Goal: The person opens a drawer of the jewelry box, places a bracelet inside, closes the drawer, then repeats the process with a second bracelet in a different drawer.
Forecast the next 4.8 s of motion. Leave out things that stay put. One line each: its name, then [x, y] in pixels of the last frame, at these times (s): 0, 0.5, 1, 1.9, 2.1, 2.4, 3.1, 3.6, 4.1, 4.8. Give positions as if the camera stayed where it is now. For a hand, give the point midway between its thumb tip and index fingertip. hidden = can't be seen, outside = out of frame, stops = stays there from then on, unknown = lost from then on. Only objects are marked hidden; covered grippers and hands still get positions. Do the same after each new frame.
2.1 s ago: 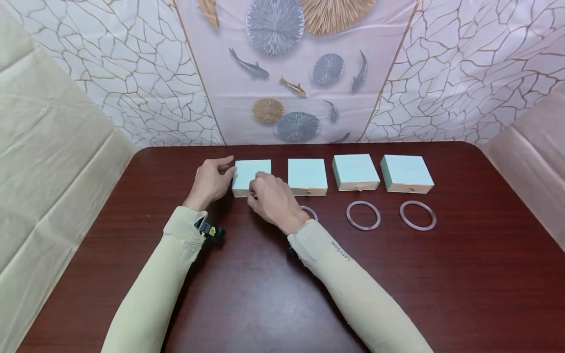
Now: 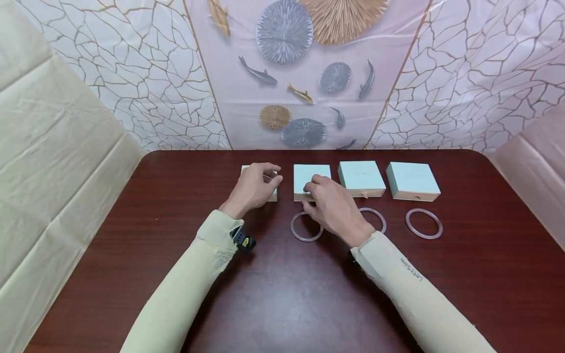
mint jewelry box drawer with black lining: [302, 197] [302, 197] [302, 197] [309, 196] [309, 195] [310, 193] [311, 189] [309, 193] [310, 198] [310, 199]
left hand: [287, 174] [296, 173] [299, 174] [299, 187] [301, 188] [303, 177] stops
right hand: [311, 198] [322, 203] stops

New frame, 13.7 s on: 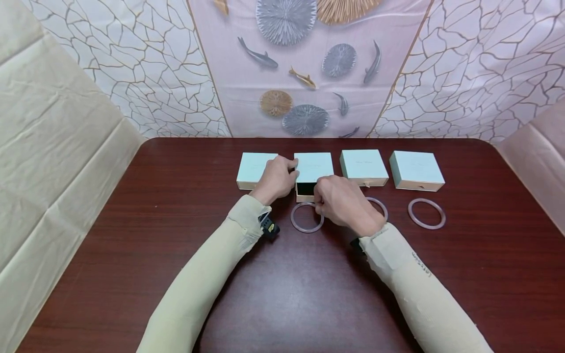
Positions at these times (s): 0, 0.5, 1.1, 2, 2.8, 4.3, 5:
left hand: [305, 165] [306, 169] [305, 176] [302, 178] [303, 178] [298, 174] [298, 174]

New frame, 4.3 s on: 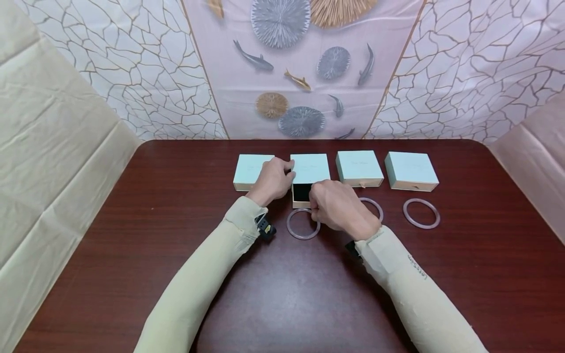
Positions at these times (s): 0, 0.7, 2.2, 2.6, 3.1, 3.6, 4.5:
left hand: [294, 175] [294, 175] [300, 178] [302, 167] [301, 166] [302, 170] [302, 172]

